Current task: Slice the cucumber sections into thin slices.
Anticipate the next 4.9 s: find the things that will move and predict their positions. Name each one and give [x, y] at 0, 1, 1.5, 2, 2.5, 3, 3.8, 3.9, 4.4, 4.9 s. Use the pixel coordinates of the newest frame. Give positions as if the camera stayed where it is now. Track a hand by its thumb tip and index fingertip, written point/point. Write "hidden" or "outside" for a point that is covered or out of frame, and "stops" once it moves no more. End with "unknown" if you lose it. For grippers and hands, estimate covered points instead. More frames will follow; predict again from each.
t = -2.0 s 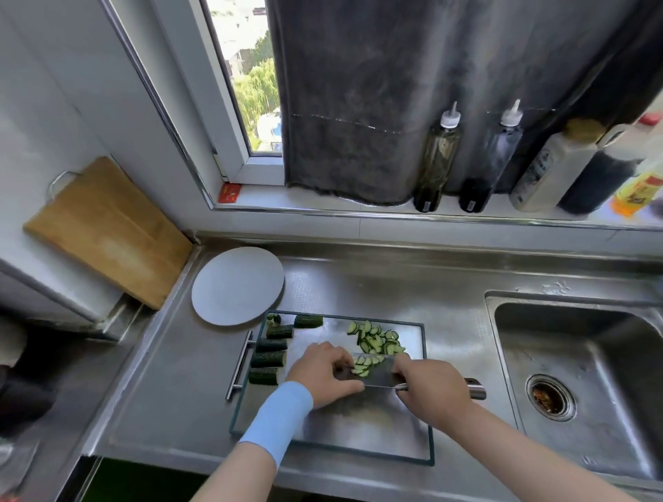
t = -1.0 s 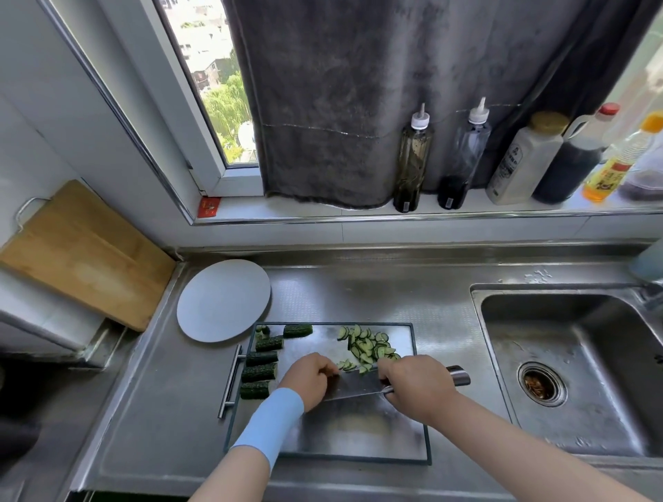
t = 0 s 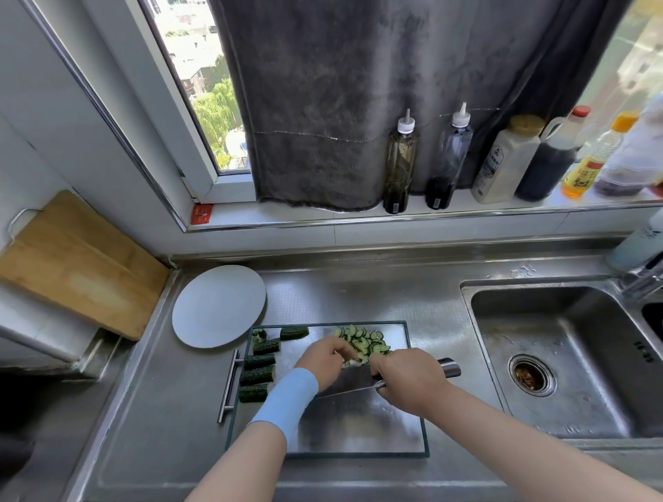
steel cleaver: [354, 381] [332, 386] [344, 360] [338, 370] [332, 365] [327, 372] [324, 378] [324, 378] [314, 371] [323, 377]
dark green cucumber section: [294, 332] [294, 332] [300, 331] [304, 351] [311, 386] [323, 383] [319, 386] stops
left hand: [328, 360]/[355, 361] [255, 341]/[268, 331] [285, 345]/[297, 318] [302, 359]/[299, 353] [310, 398]/[308, 386] [321, 397]/[322, 390] [322, 402]/[324, 395] stops
right hand: [383, 374]/[379, 367] [360, 402]/[363, 404] [368, 387]/[367, 390] [362, 399]/[361, 400] [360, 389]/[356, 399] [360, 392]/[359, 409] [365, 406]/[353, 396] [366, 403]/[354, 397] [353, 398]/[345, 397] [362, 403]/[350, 399]

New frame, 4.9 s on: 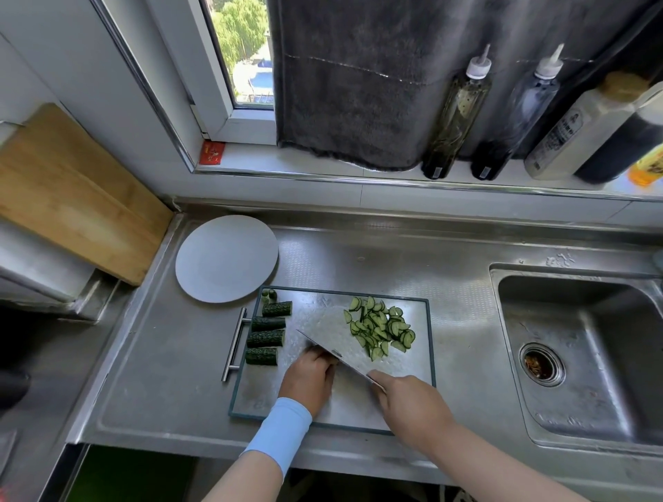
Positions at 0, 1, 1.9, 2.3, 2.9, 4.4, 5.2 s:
right hand: [380, 384]/[366, 377] [376, 378]/[365, 381] [382, 384]/[373, 388] [371, 379]/[362, 382] [371, 378]/[363, 390] [379, 391]/[370, 394] [370, 383]/[364, 393]

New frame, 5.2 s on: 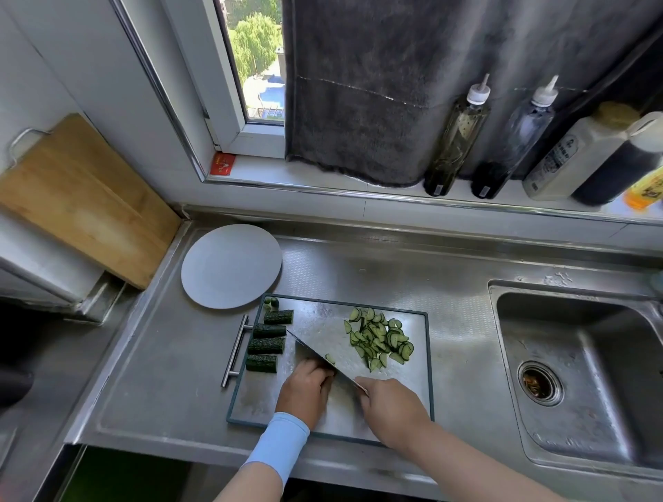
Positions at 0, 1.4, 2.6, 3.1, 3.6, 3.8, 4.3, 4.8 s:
steel cleaver: [326, 363] [340, 377] [332, 371] [323, 366] [335, 374] [325, 365] [332, 378] [328, 373]
right hand: [368, 393]/[361, 403] [377, 406]/[378, 422] [372, 403]/[370, 419] [359, 391]/[348, 397] [371, 402]/[374, 422] [362, 393]/[359, 412] [369, 403]/[371, 422] [368, 405]/[362, 420]

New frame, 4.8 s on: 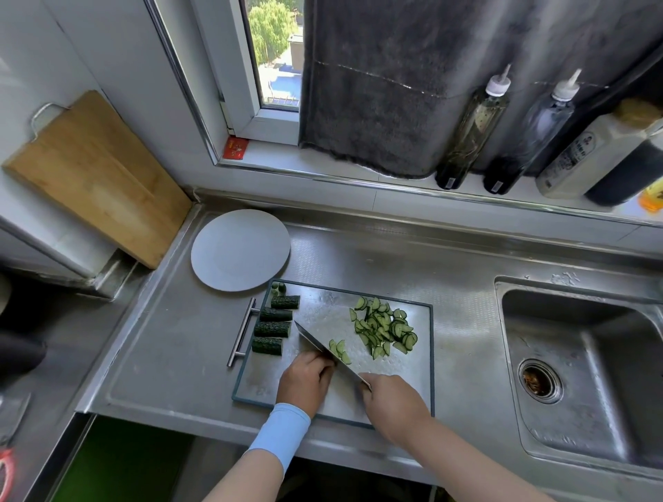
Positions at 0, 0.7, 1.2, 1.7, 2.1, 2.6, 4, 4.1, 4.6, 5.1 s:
steel cleaver: [333, 357] [345, 373] [334, 360] [344, 374] [330, 361] [334, 371] [341, 377] [338, 372] [340, 379] [339, 378]
dark green cucumber section: [327, 362] [326, 362] [326, 360] [325, 364] [325, 368] [324, 369] [323, 371] [324, 371] [321, 375] [321, 376]
right hand: [371, 389]/[365, 404] [382, 401]/[384, 422] [371, 393]/[368, 409] [381, 402]/[386, 423] [366, 393]/[367, 411] [370, 401]/[374, 419] [379, 406]/[383, 428] [377, 404]/[377, 425] [378, 407]/[384, 428] [377, 408]/[381, 430]

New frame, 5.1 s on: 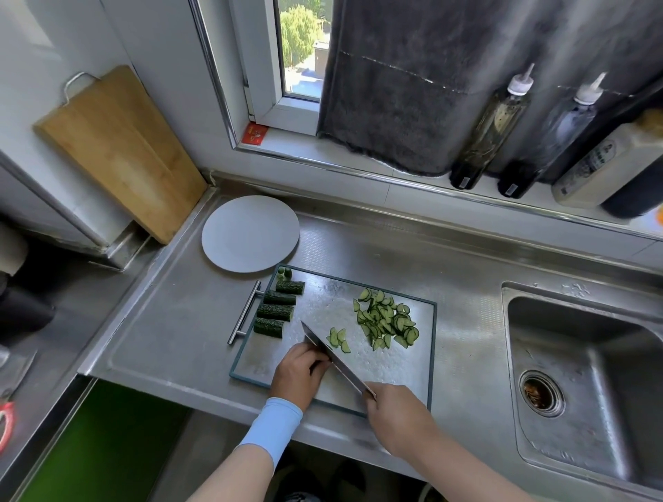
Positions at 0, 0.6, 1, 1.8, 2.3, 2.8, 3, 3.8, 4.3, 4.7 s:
right hand: [373, 395]/[375, 416] [372, 396]/[373, 415] [368, 394]/[372, 420] [369, 398]/[371, 418] [363, 390]/[364, 412] [370, 400]/[372, 423] [370, 400]/[374, 424] [367, 397]/[371, 422] [365, 396]/[369, 420] [359, 390]/[363, 413]

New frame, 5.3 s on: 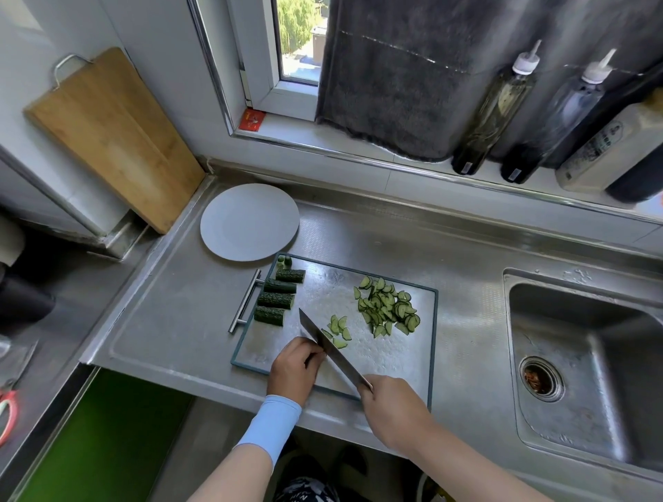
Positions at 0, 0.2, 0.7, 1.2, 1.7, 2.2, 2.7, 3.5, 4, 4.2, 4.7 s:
steel cleaver: [335, 353] [328, 346] [331, 350] [334, 350] [326, 345] [356, 322] [370, 324] [379, 327] [358, 330] [353, 329] [353, 326]
small bunch of thin cucumber slices: [338, 331] [338, 331] [338, 331] [338, 331] [338, 331] [346, 328] [363, 312] [371, 304] [365, 301] stops
left hand: [321, 357]/[322, 354] [321, 357]/[322, 355] [321, 355]/[322, 351] [319, 354]/[320, 353] [318, 354]/[320, 354] [328, 347]/[330, 345] [285, 291]/[299, 283] [368, 334]/[379, 313] [321, 299]/[331, 305] [299, 309]/[315, 316] [314, 307]/[329, 316]
right hand: [363, 382]/[367, 408] [359, 376]/[360, 399] [361, 378]/[367, 403] [363, 380]/[371, 406] [354, 375]/[358, 398] [382, 353]/[388, 375] [414, 342]/[399, 321] [404, 334]/[393, 329] [397, 339]/[389, 337] [398, 338]/[388, 338] [392, 339]/[382, 338]

